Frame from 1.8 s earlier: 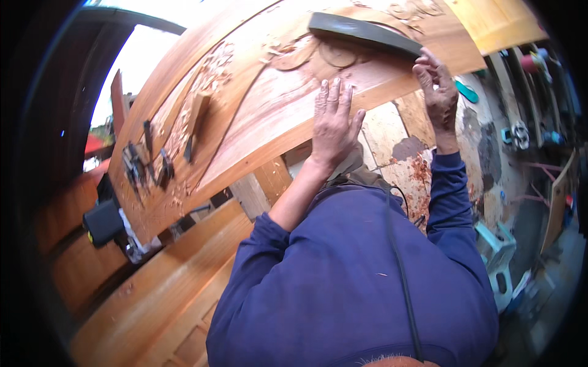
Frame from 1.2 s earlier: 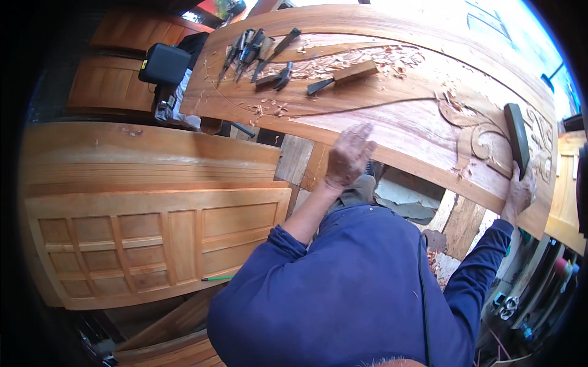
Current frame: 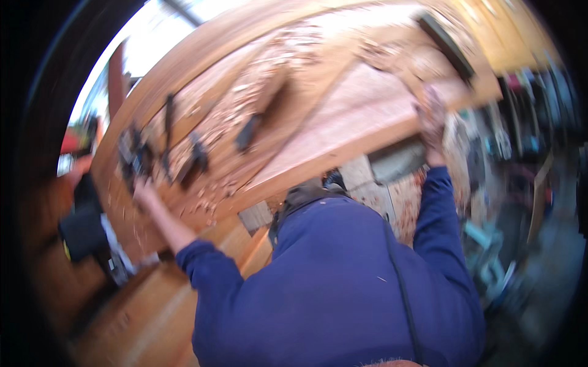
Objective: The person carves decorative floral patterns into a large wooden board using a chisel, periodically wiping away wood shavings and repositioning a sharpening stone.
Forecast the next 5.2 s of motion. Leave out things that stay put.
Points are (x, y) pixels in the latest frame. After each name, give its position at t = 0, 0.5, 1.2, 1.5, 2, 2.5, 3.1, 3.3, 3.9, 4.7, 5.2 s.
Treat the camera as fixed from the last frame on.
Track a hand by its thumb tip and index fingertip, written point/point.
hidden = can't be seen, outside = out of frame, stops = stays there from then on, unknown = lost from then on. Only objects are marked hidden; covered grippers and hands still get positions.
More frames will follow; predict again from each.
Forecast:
long black-handled chisel: (131, 165) (141, 156) (392, 189) (406, 183) (395, 151) (403, 131) (409, 171) (418, 202) (461, 193) (466, 120) (467, 93)
left hand: (164, 168)/(159, 167) (143, 182)/(140, 185) (369, 160)/(388, 160) (397, 167)/(422, 161) (399, 169)/(391, 159) (411, 150)/(399, 142) (426, 155)/(430, 149) (427, 117)/(438, 107) (417, 109)/(418, 105) (476, 128)/(469, 123) (467, 85)/(463, 97)
right hand: (426, 110)/(439, 95) (433, 201)/(447, 189) (385, 224)/(384, 197) (384, 208)/(396, 195) (376, 162)/(373, 159) (383, 144)/(381, 138) (384, 192)/(400, 188) (396, 218)/(410, 214) (445, 214)/(451, 201) (472, 138)/(464, 131) (474, 105)/(465, 102)

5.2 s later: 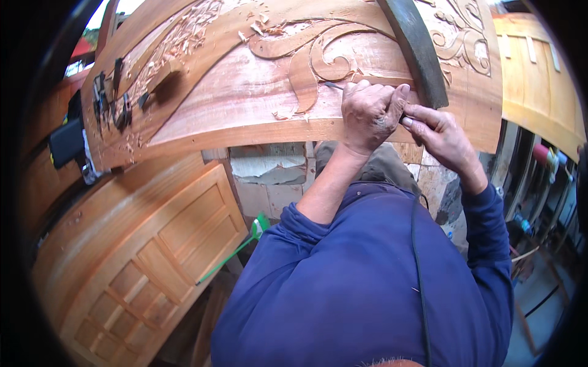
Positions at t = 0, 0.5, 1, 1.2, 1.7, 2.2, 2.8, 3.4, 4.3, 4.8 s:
long black-handled chisel: (377, 104) (387, 115) (380, 117) (374, 131) (377, 120) (379, 115) (377, 104) (379, 98) (366, 141) (334, 137)
left hand: (405, 92)/(392, 107) (397, 89)/(386, 112) (385, 94)/(372, 111) (392, 112)/(382, 120) (375, 103)/(368, 103) (398, 99)/(389, 107) (384, 82)/(385, 97) (395, 79)/(387, 95) (396, 140)/(378, 144) (352, 137)/(341, 142)
right hand: (408, 126)/(401, 115) (458, 135)/(449, 138) (402, 148)/(389, 118) (404, 167)/(391, 138) (410, 156)/(403, 131) (407, 143)/(396, 123) (406, 125)/(392, 99) (417, 117)/(401, 98) (385, 176)/(382, 151) (331, 179)/(340, 152)

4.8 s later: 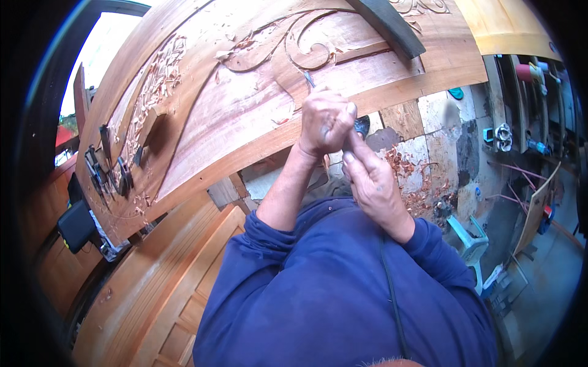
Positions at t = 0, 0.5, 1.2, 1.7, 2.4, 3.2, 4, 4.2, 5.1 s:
dark rectangular sharpening stone: (386, 20) (386, 20) (386, 20) (386, 20) (386, 20) (386, 20) outside outside outside
long black-handled chisel: (336, 121) (334, 118) (296, 127) (348, 131) (372, 115) (418, 113) (363, 8) outside (358, 87)
left hand: (354, 113)/(345, 125) (355, 106)/(344, 121) (310, 124)/(315, 126) (373, 126)/(359, 133) (400, 114)/(384, 122) (284, 143)/(279, 131) (377, 122)/(361, 102) (406, 107)/(398, 85) (364, 59)/(361, 69)
right hand: (350, 163)/(348, 134) (352, 155)/(349, 129) (326, 171)/(320, 136) (360, 162)/(354, 138) (392, 148)/(386, 123) (428, 154)/(428, 129) (397, 25)/(386, 7) (413, 22)/(400, 4) (390, 79)/(377, 77)

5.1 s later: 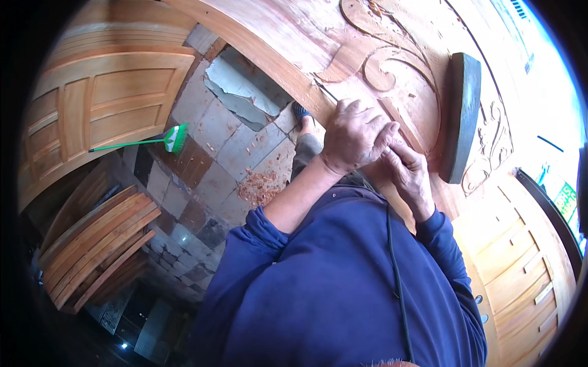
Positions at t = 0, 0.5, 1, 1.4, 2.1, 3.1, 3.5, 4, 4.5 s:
long black-handled chisel: (363, 128) (382, 127) (377, 122) (372, 116) (372, 132) (353, 125) (360, 134) (361, 134) (355, 127)
left hand: (394, 128)/(383, 127) (363, 123)/(354, 98) (397, 124)/(390, 113) (396, 111)/(382, 108) (295, 77)/(269, 52) (376, 118)/(366, 119) (380, 122)/(371, 121) (381, 123)/(374, 125) (377, 119)/(373, 119)
right hand: (383, 155)/(380, 142) (401, 168)/(396, 147) (406, 145)/(399, 131) (401, 135)/(391, 123) (396, 163)/(393, 146) (379, 155)/(374, 138) (384, 158)/(380, 142) (386, 162)/(382, 145) (384, 162)/(381, 147)

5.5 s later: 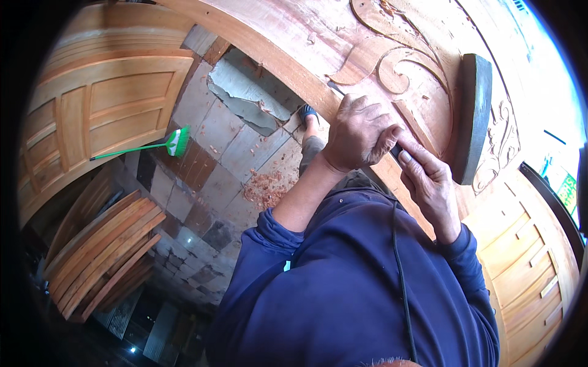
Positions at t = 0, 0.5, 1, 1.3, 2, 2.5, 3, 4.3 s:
long black-handled chisel: (374, 131) (370, 127) (358, 115) (377, 139) (379, 134) (373, 133) stops
left hand: (402, 135)/(391, 126) (396, 122)/(388, 120) (394, 121)/(383, 113) (410, 145)/(396, 136) (401, 127)/(388, 129) (392, 126)/(382, 131) stops
right hand: (402, 160)/(395, 142) (397, 158)/(390, 138) (388, 153)/(385, 139) (404, 171)/(401, 156) (403, 164)/(399, 145) (401, 165)/(394, 145) stops

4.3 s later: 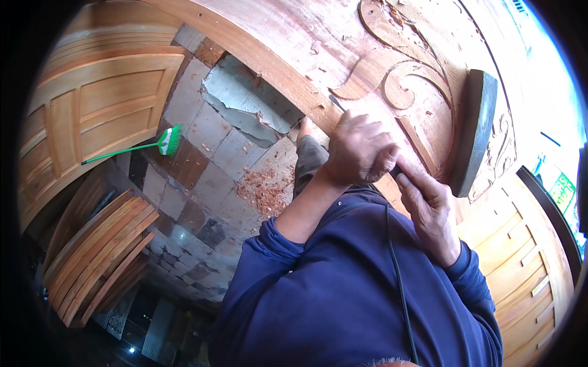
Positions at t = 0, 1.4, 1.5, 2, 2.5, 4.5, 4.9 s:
long black-handled chisel: (373, 147) (364, 139) (368, 142) (372, 148) (367, 143) (367, 148) (370, 149)
left hand: (396, 145)/(387, 144) (388, 137)/(378, 139) (391, 139)/(381, 140) (398, 148)/(389, 144) (395, 145)/(388, 142) (389, 141)/(384, 137) (402, 154)/(391, 145)
right hand: (402, 183)/(395, 165) (396, 178)/(390, 158) (397, 179)/(391, 159) (401, 185)/(396, 164) (399, 179)/(392, 159) (387, 182)/(385, 162) (399, 185)/(394, 165)

